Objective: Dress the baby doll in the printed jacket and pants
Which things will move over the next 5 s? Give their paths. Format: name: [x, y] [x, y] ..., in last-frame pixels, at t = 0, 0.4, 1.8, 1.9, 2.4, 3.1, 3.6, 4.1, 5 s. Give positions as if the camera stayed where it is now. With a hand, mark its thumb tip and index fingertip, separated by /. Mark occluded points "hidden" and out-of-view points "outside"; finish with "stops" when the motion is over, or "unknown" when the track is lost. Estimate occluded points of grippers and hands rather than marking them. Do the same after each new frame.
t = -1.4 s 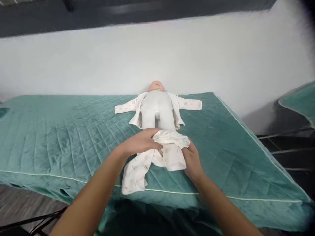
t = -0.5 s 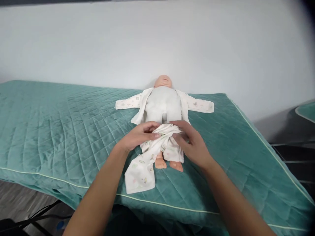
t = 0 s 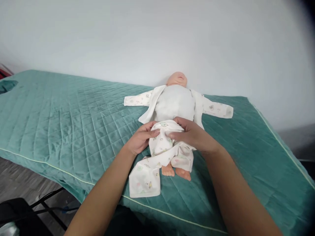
white printed baby pants: [163, 149] [163, 151] [161, 151] [161, 151] [168, 150] [168, 150] [173, 159] [178, 176] [171, 170]
left hand: [161, 131]/[163, 129] [163, 132]/[163, 131] [162, 132]/[162, 130] [162, 133]/[164, 130] [167, 143]/[168, 133] [163, 137]/[164, 128] [164, 145]/[162, 141] [173, 187]/[170, 178] [156, 166]/[153, 165]
right hand: [166, 133]/[169, 130] [171, 130]/[171, 126] [164, 151]/[159, 144] [164, 147]/[159, 142] [168, 135]/[171, 133] [166, 141]/[160, 132] [165, 141]/[165, 138] [172, 149]/[170, 146] [166, 153]/[168, 152]

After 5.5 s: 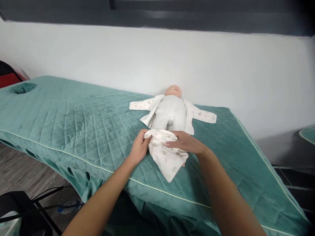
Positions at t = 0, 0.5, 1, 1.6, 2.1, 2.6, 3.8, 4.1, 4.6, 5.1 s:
white printed baby pants: [166, 151] [163, 141] [164, 141] [164, 140] [166, 139] [166, 141] [169, 142] stops
white printed baby jacket: [190, 113] [190, 113] [190, 113] [190, 113] [190, 113] [189, 114] [194, 117] [195, 117] [195, 117] [196, 111]
left hand: [151, 135]/[151, 134] [153, 124]/[154, 123] [151, 135]/[150, 134] [150, 130]/[151, 127] [151, 127]/[150, 124] [144, 118]/[144, 118] [141, 106]/[139, 106] [137, 107]/[135, 107] [136, 110]/[134, 109] [146, 113]/[146, 114]
right hand: [165, 144]/[162, 141] [164, 138]/[164, 136] [166, 131]/[163, 131] [163, 137]/[161, 134] [168, 131]/[164, 129] [168, 129]/[167, 128] [203, 117]/[204, 118] [214, 120]/[215, 122] [214, 122]/[214, 123] [188, 118]/[186, 121]

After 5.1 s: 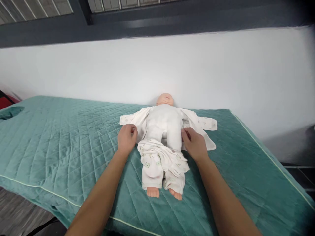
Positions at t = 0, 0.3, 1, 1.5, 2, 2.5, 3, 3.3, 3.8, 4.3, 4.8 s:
white printed baby pants: [163, 163] [163, 163] [163, 164] [162, 164] [163, 156] [163, 157] [164, 158] [164, 158] [160, 154] [162, 154] [165, 154]
left hand: [136, 128]/[136, 130] [147, 135]/[146, 140] [149, 144]/[148, 141] [148, 142]/[144, 143] [147, 134]/[144, 138] [146, 130]/[143, 134] [153, 132]/[152, 128] [164, 140]/[160, 136] [146, 127]/[143, 125] [148, 128]/[146, 127] [149, 129]/[147, 129]
right hand: [183, 130]/[182, 133] [182, 134]/[180, 139] [177, 137]/[181, 144] [164, 158]/[172, 156] [174, 124]/[183, 133] [172, 128]/[177, 133] [176, 143]/[175, 136] [169, 143]/[171, 141] [172, 137]/[174, 142] [179, 130]/[181, 135] [179, 128]/[181, 133]

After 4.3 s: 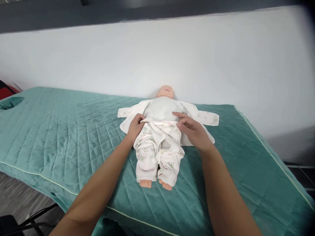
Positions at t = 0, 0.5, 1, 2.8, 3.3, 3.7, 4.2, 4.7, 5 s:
left hand: [146, 121]/[144, 121] [147, 122]/[145, 122] [146, 122]/[146, 121] [148, 128]/[154, 116] [151, 124]/[154, 117] [152, 122]/[154, 115] [148, 123]/[149, 114] [154, 123]/[155, 119] [154, 119]/[157, 119]
right hand: [177, 123]/[179, 128] [178, 121]/[180, 127] [179, 125]/[181, 127] [177, 124]/[179, 120] [176, 126]/[179, 121] [175, 125]/[175, 120] [179, 127]/[178, 121] [170, 128]/[175, 124] [171, 124]/[174, 127]

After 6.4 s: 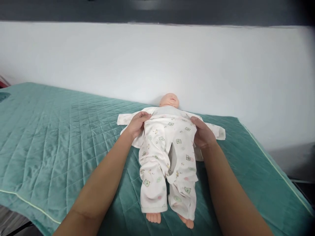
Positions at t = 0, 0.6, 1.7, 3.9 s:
left hand: [153, 115]/[148, 116] [148, 131]/[151, 125] [156, 128]/[157, 124] [160, 128]/[161, 124]
right hand: [190, 117]/[188, 122] [187, 131]/[188, 129] [181, 133]/[180, 128] [178, 132]/[178, 127]

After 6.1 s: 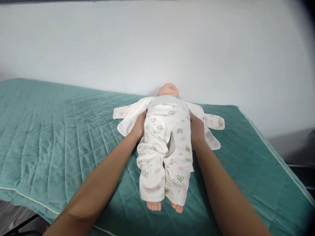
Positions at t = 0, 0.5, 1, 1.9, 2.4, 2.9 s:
left hand: [151, 113]/[155, 115] [157, 109]/[160, 106] [162, 110]/[159, 112] [160, 100]/[158, 102] [158, 98]/[157, 100] [152, 106]/[157, 103]
right hand: [183, 120]/[182, 121] [179, 113]/[180, 109] [172, 114]/[177, 116] [174, 101]/[178, 107] [176, 100]/[180, 105] [181, 106]/[175, 103]

